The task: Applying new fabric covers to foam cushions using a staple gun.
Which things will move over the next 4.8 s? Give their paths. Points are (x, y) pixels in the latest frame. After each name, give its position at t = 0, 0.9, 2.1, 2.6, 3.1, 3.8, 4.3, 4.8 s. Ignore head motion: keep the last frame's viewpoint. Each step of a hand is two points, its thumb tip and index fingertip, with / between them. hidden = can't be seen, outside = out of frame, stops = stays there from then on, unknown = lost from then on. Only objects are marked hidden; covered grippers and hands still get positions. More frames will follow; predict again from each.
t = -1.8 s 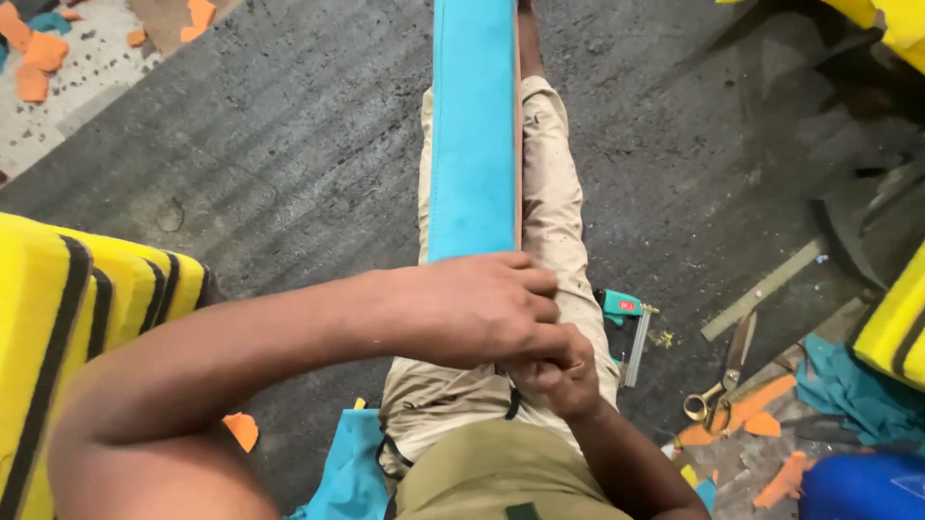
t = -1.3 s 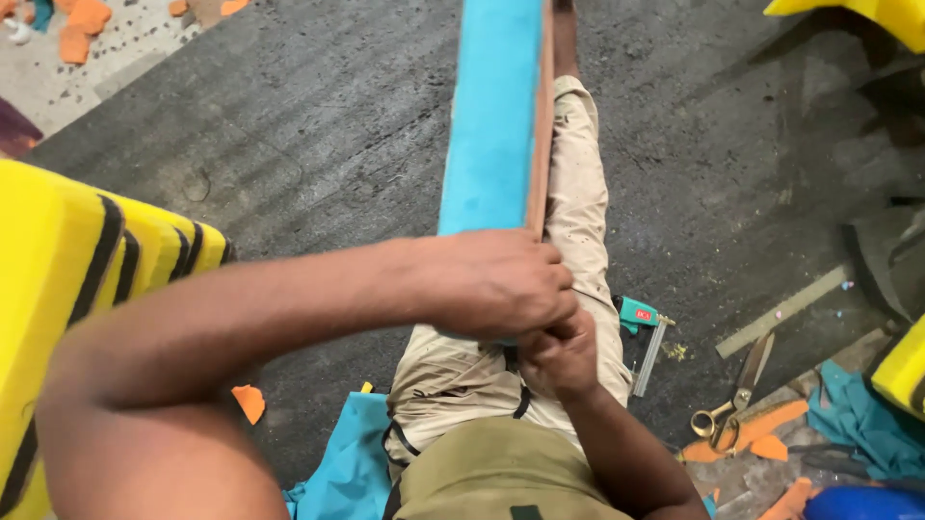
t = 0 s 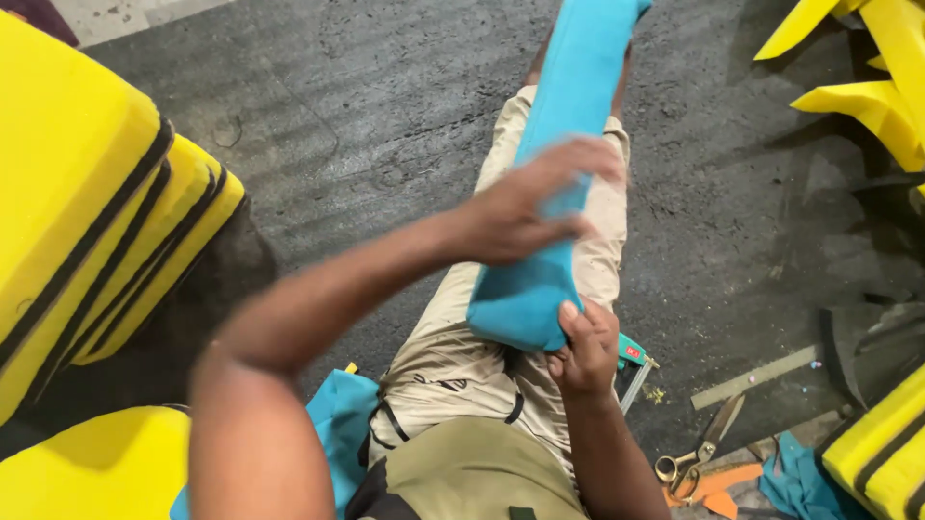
turquoise fabric-covered cushion with wooden base: (561, 166) (542, 182) (533, 189) (529, 189) (530, 188) (531, 182) (654, 260) (664, 256)
teal pneumatic staple gun with coiled hose: (632, 355) (632, 355) (626, 336) (562, 329) (583, 303) (636, 288) hidden hidden
left hand: (573, 245)/(587, 193) (525, 312)/(465, 232) (504, 302)/(454, 234) (496, 310)/(452, 234) (504, 305)/(507, 265) (516, 308)/(501, 258) (621, 350)/(638, 296) (584, 267)/(559, 218)
right hand: (570, 309)/(554, 319) (551, 326)/(532, 343) (609, 351)/(619, 337) (561, 359)/(553, 332) (562, 334)/(566, 303) (616, 320)/(626, 296) (687, 401)/(686, 388) (722, 385)/(764, 360)

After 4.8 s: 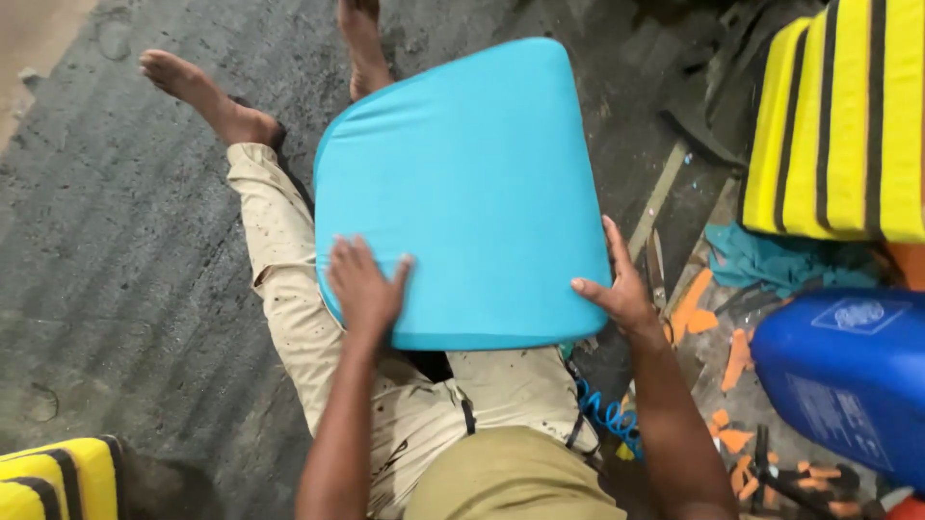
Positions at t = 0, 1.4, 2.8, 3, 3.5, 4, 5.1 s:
turquoise fabric-covered cushion with wooden base: (460, 202) (374, 234) (447, 243) (398, 245) (313, 301) (300, 322) (303, 297)
left hand: (412, 260)/(358, 235) (337, 440)/(330, 429) (457, 399)/(496, 384) (415, 412)/(438, 430) (220, 359)/(255, 293) (134, 337)/(172, 246) (253, 205)/(176, 165)
right hand: (573, 284)/(601, 220) (479, 176)/(490, 136) (486, 235)/(469, 200) (430, 251)/(414, 215) (359, 305)/(349, 268) (298, 280)/(324, 302) (271, 174)/(281, 195)

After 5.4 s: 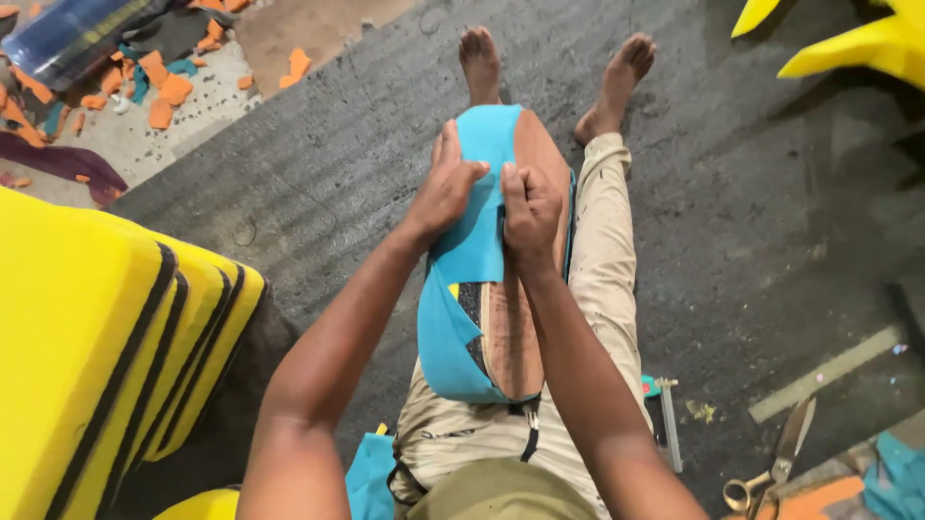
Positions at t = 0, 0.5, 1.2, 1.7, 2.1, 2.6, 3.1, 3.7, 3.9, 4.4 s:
teal pneumatic staple gun with coiled hose: (655, 393) (655, 393) (679, 388) (556, 190) (552, 199) (678, 374) (664, 374) (639, 375) (639, 375) (672, 376)
left hand: (484, 170)/(450, 124) (494, 190)/(444, 124) (496, 206)/(444, 141) (496, 212)/(445, 145) (492, 218)/(447, 145) (449, 216)/(459, 184) (410, 233)/(453, 188) (510, 268)/(447, 194) (508, 264)/(445, 199) (500, 265)/(442, 204)
right hand: (509, 169)/(508, 197) (540, 217)/(539, 214) (666, 394)/(668, 395) (557, 239)/(558, 198) (551, 251)/(553, 233) (664, 378)/(697, 363) (516, 258)/(518, 275) (531, 267)/(528, 286) (573, 302)/(580, 314) (649, 386)/(670, 381)

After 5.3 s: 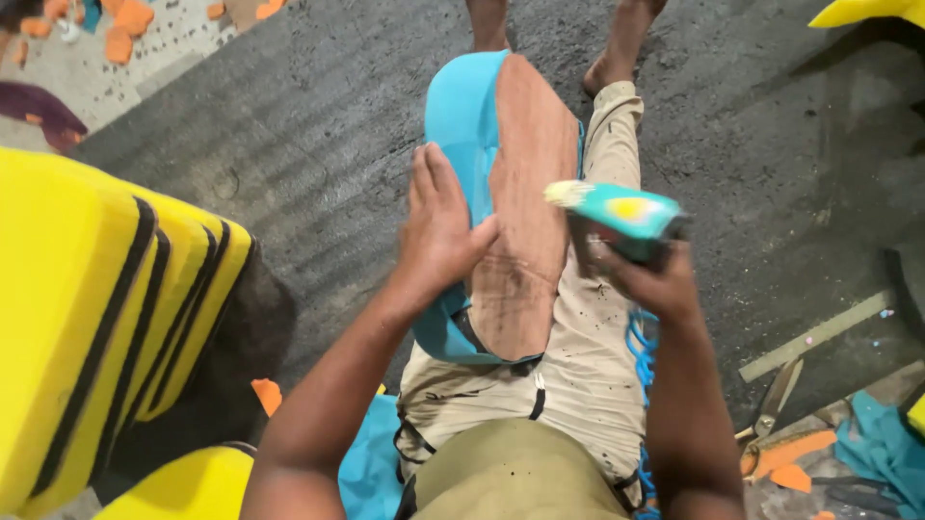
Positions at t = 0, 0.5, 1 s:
turquoise fabric-covered cushion with wooden base: (499, 209) (518, 212) (477, 249)
teal pneumatic staple gun with coiled hose: (624, 214) (640, 344) (640, 344)
left hand: (489, 220)/(421, 145) (430, 307)/(467, 224) (435, 344)/(447, 252)
right hand: (600, 256)/(611, 227) (653, 317)/(669, 309) (501, 322)/(523, 317)

